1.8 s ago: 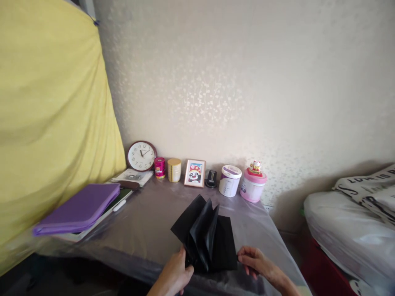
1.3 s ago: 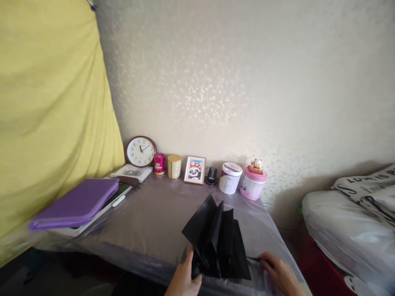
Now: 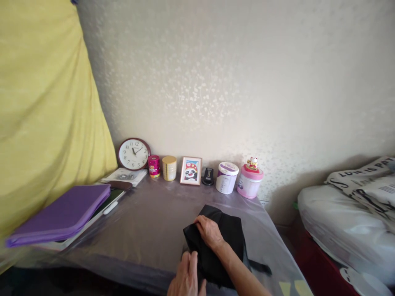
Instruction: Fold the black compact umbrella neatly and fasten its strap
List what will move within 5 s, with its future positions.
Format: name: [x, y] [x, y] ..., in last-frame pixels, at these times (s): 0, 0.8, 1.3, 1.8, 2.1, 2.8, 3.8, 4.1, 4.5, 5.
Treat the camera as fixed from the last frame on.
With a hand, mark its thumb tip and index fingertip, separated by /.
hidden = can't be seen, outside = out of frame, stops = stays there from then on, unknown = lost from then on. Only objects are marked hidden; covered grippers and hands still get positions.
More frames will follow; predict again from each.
black compact umbrella: [215, 245] [216, 245] [219, 245] [217, 238] [217, 239] [216, 239] [214, 235] [213, 237] [214, 237] [216, 240]
left hand: [197, 279]/[196, 251] [194, 283]/[207, 246] [196, 282]/[207, 244] [198, 280]/[205, 239] [198, 282]/[203, 240] [199, 281]/[200, 248] [197, 276]/[208, 241] [196, 271]/[209, 239] [196, 276]/[208, 239] [197, 280]/[203, 239]
right hand: [198, 222]/[194, 224] [200, 226]/[200, 230] unknown

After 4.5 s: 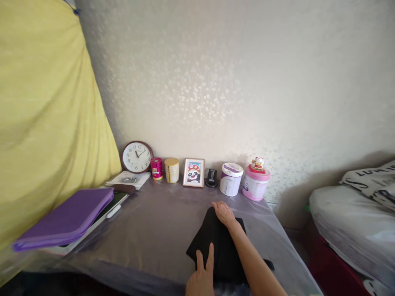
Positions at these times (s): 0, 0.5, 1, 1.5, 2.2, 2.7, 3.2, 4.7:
left hand: [198, 288]/[211, 246] [200, 292]/[206, 246] [202, 292]/[204, 248] [204, 285]/[202, 252] [202, 289]/[209, 248] [199, 289]/[205, 246] [199, 287]/[206, 245] [201, 287]/[202, 249]
right hand: [215, 204]/[214, 206] [245, 244]/[245, 244] [229, 229]/[225, 224] [202, 225]/[203, 219] [197, 235]/[191, 234] [204, 232]/[199, 232] unknown

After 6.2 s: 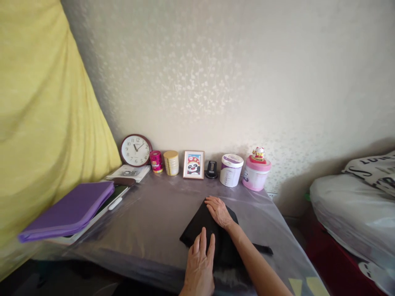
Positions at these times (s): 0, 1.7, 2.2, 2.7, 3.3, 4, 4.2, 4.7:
black compact umbrella: [210, 232] [219, 235] [213, 238] [209, 235] [210, 238] [207, 235] [207, 236] [203, 237]
left hand: [204, 273]/[212, 235] [197, 260]/[193, 223] [186, 265]/[180, 228] [189, 263]/[183, 231] [189, 267]/[188, 233] [190, 265]/[190, 240] [189, 265]/[186, 242] [185, 279]/[200, 239]
right hand: [208, 205]/[204, 203] [241, 212]/[238, 210] unknown

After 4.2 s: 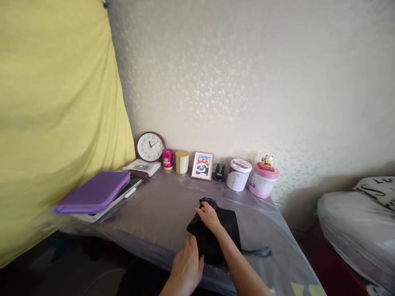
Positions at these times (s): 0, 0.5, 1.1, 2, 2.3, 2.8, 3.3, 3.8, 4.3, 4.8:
left hand: [197, 255]/[194, 235] [192, 266]/[208, 233] [192, 264]/[209, 234] [192, 259]/[205, 232] [193, 261]/[203, 231] [194, 266]/[202, 232] [195, 266]/[199, 236] [201, 264]/[208, 236] [196, 264]/[206, 233] [195, 269]/[201, 229]
right hand: [198, 209]/[198, 205] [197, 210]/[194, 213] [207, 202]/[204, 199] [230, 202]/[228, 201] [240, 224]/[237, 228] [225, 212]/[223, 209] [200, 205]/[200, 202] [197, 210]/[195, 206] [198, 223]/[193, 226] [202, 200]/[199, 203]

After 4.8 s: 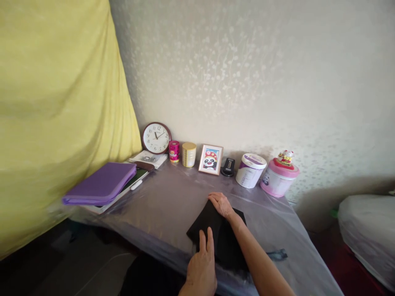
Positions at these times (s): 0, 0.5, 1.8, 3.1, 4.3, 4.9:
black compact umbrella: [217, 232] [220, 232] [215, 231] [216, 230] [254, 249] [225, 232]
left hand: [203, 273]/[210, 230] [202, 270]/[209, 230] [205, 270]/[207, 238] [202, 269]/[211, 229] [224, 277]/[215, 230] [210, 261]/[200, 228]
right hand: [210, 198]/[207, 200] [251, 211]/[247, 211] [209, 206]/[210, 202] [215, 195]/[211, 195] unknown

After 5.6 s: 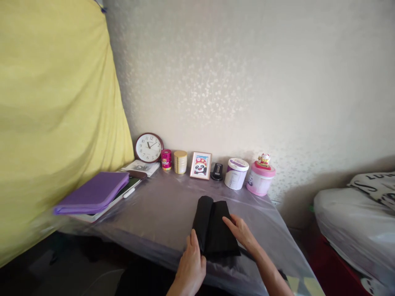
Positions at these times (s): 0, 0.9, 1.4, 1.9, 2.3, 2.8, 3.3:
left hand: [197, 258]/[193, 232] [196, 256]/[193, 239] [200, 259]/[204, 233] [195, 256]/[201, 232] [189, 258]/[201, 231] stops
right hand: [224, 217]/[225, 224] [193, 211]/[192, 214] [190, 214]/[188, 224] [194, 213]/[191, 218] [204, 195]/[201, 198] [230, 216]/[227, 222] [223, 218]/[223, 219]

